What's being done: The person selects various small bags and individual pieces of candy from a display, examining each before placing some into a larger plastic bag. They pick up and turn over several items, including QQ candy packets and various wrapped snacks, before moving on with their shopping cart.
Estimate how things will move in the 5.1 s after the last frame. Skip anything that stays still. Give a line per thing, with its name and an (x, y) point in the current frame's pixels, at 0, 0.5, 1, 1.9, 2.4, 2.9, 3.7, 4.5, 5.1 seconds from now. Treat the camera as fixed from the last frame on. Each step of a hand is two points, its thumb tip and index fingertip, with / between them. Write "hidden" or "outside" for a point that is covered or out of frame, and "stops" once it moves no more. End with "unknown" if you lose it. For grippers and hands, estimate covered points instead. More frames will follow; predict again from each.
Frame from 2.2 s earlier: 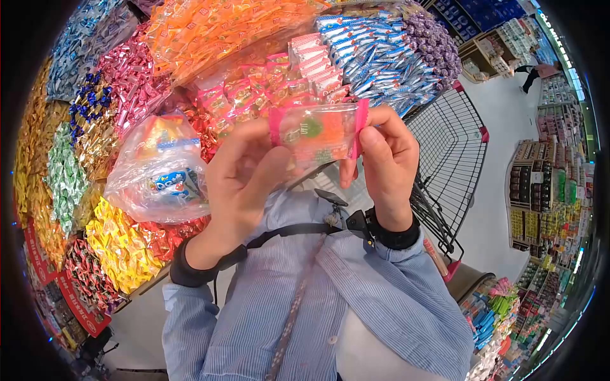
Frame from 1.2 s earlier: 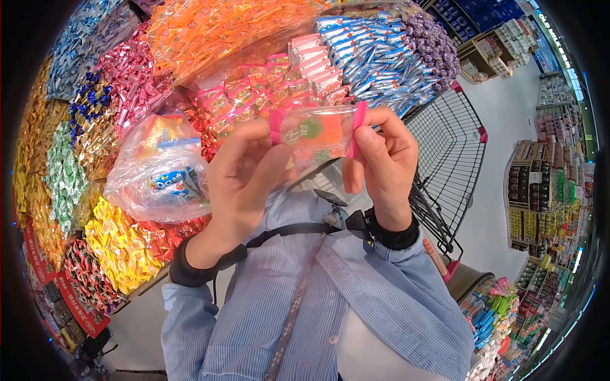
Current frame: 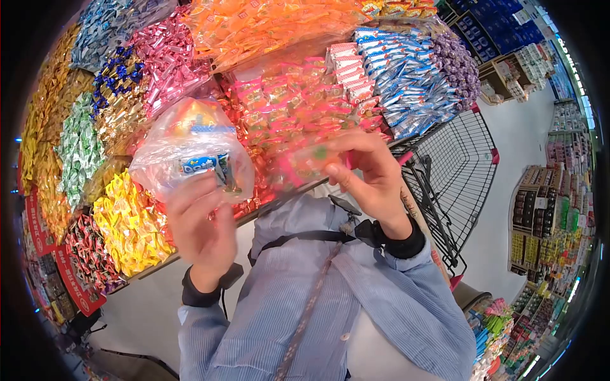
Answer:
clear candy packet with pink ends: (305, 164) (197, 157) hidden hidden hidden hidden hidden hidden hidden
clear plastic bag of candy: (193, 154) (181, 163) (183, 162) (185, 166) (133, 157) (153, 157) (159, 170) stops
pink and white QQ candy packet: hidden hidden hidden hidden hidden hidden (365, 94) (344, 86) (262, 204)
left hand: (226, 202)/(213, 187) (162, 199)/(148, 185) (155, 197)/(145, 179) (157, 192)/(155, 175) (97, 168)/(109, 153) (114, 159)/(130, 148) (127, 187)/(124, 164) (92, 267)/(72, 234) (232, 225)/(234, 177)
right hand: (329, 174)/(327, 150) (208, 180)/(194, 164) (192, 197)/(187, 190) (227, 172)/(231, 147) (155, 126)/(147, 117) (161, 114)/(166, 136) (370, 104)/(369, 100) (376, 89)/(378, 86) (283, 184)/(286, 169)

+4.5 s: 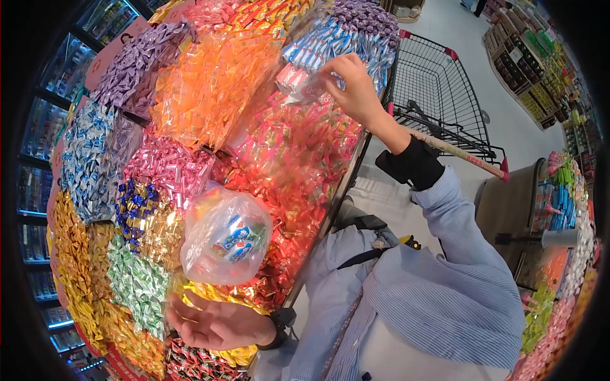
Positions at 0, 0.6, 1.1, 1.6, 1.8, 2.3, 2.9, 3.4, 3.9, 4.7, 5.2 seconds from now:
pink and white QQ candy packet: (308, 91) (318, 186) (333, 210) (331, 213) (332, 212) (331, 210) (333, 211) (328, 196) (324, 189) (309, 184) (334, 207)
left hand: (213, 326)/(178, 316) (309, 225)/(287, 192) (324, 245)/(314, 215) (321, 255)/(311, 225) (315, 252)/(304, 223) (317, 250)/(306, 221) (324, 255)/(311, 226) (318, 232)/(309, 204) (317, 218)/(305, 191) (298, 209)/(281, 190) (341, 246)/(343, 251)
right hand: (327, 77)/(326, 74) (321, 163)/(316, 154) (327, 184)/(321, 179) (324, 186)/(316, 180) (332, 189)/(323, 178) (324, 178)/(316, 173) (323, 178)/(315, 175) (324, 167)/(318, 158) (326, 163)/(320, 152) (326, 166)/(320, 152) (344, 188)/(354, 179)

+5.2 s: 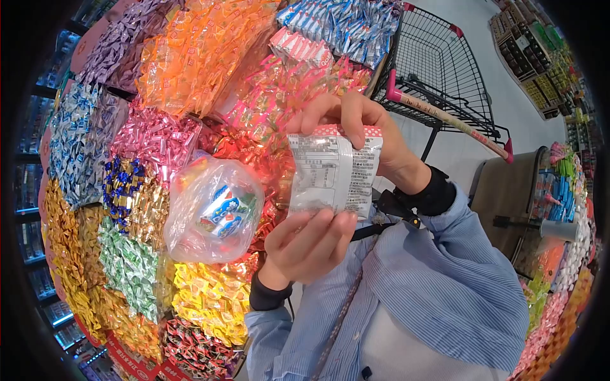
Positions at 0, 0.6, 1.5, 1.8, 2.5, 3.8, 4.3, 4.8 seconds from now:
pink and white QQ candy packet: (333, 172) (334, 177) (316, 156) (312, 154) (236, 208) hidden hidden hidden
left hand: (340, 219)/(343, 226) (341, 225)/(347, 229) (292, 185)/(266, 164) (290, 186)/(263, 165) (196, 249)/(177, 245) (167, 248)/(169, 247) (185, 254)/(167, 249) (265, 221)/(237, 212)
right hand: (346, 148)/(358, 139) (343, 153)/(358, 144) (325, 120)/(326, 113) (319, 128)/(315, 122) (255, 211)/(235, 200) (210, 231)/(206, 230) (289, 179)/(276, 177) (348, 137)/(338, 133)

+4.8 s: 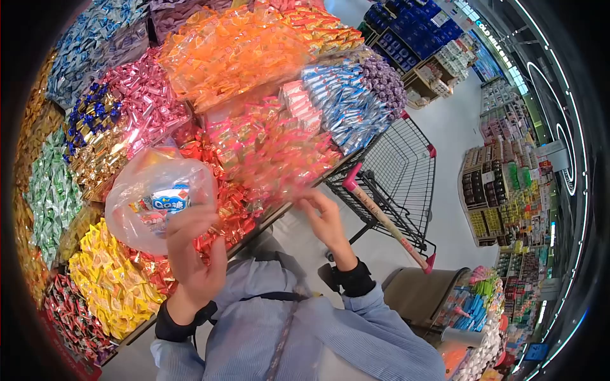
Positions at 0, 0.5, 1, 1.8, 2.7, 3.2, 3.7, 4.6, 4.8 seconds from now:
blue and white QQ candy packet: hidden hidden (360, 135) (363, 106) (336, 129) (339, 131) (340, 121) (350, 115) (365, 123)
left hand: (217, 236)/(205, 215) (272, 209)/(270, 191) (285, 170)/(283, 156) (314, 134)/(313, 116) (324, 123)/(321, 115) (324, 126)/(322, 120) (325, 110)/(327, 109) (343, 132)/(341, 113) (348, 131)/(352, 116)
right hand: (303, 201)/(296, 194) (319, 203)/(314, 200) (372, 136)/(369, 129) (382, 107)/(383, 105) (352, 138)/(351, 125) (356, 141)/(353, 129) (360, 129)/(354, 121) (346, 137)/(354, 110) (378, 128)/(367, 117)

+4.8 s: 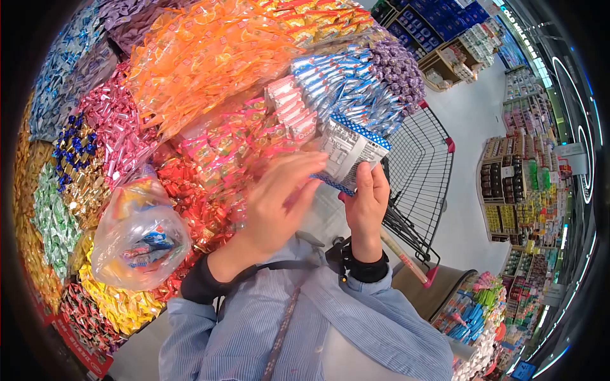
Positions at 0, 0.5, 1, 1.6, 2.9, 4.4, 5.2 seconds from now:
blue and white QQ candy packet: (351, 155) (333, 178) (315, 167) (303, 169) (298, 185) (300, 181) (300, 177)
left hand: (317, 179)/(322, 161) (308, 177)/(303, 157) (290, 163)/(286, 152) (265, 155)/(269, 153) (261, 166)/(262, 169) (265, 167)/(266, 164) (278, 180)/(293, 168)
right hand: (366, 165)/(355, 146) (356, 173)/(338, 161) (347, 172)/(329, 156) (333, 175)/(315, 159) (328, 192)/(313, 175) (329, 185)/(313, 171) (334, 188)/(339, 157)

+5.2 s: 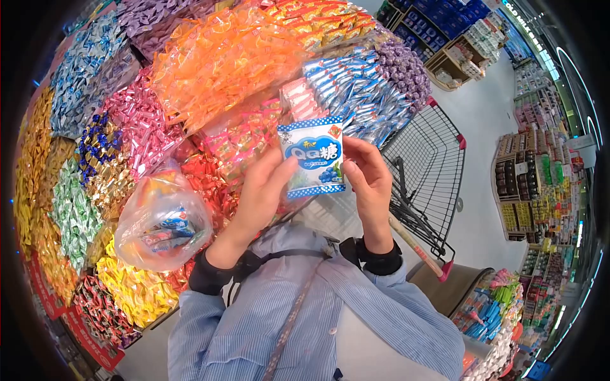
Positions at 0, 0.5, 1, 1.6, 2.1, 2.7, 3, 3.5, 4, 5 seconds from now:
clear plastic bag of candy: (163, 221) (163, 221) (161, 224) (159, 223) (165, 225) (167, 225) (147, 217) (136, 224) (148, 230) (153, 240)
blue and white QQ candy packet: (313, 157) (300, 195) (228, 218) (156, 232) hidden hidden hidden hidden hidden hidden
wire shopping cart with pink trim: (424, 177) (424, 177) (424, 177) (424, 177) (424, 177) (424, 177) (424, 177) (424, 177) (417, 179) (409, 194)
left hand: (293, 158)/(306, 149) (274, 203)/(272, 184) (123, 241)/(99, 228) (122, 228)/(124, 232) (127, 238)/(124, 239) (139, 254)/(134, 242) (111, 243)/(112, 227) (91, 234)/(103, 219) (99, 252)/(109, 236) (107, 260)/(121, 280)
right hand: (342, 165)/(346, 138) (309, 202)/(310, 182) (241, 225)/(239, 207) (175, 235)/(168, 225) (153, 240)/(151, 239) (199, 227)/(205, 209) (180, 200)/(177, 199) (134, 205)/(138, 214) (377, 210)/(391, 203) (363, 237)/(368, 239)

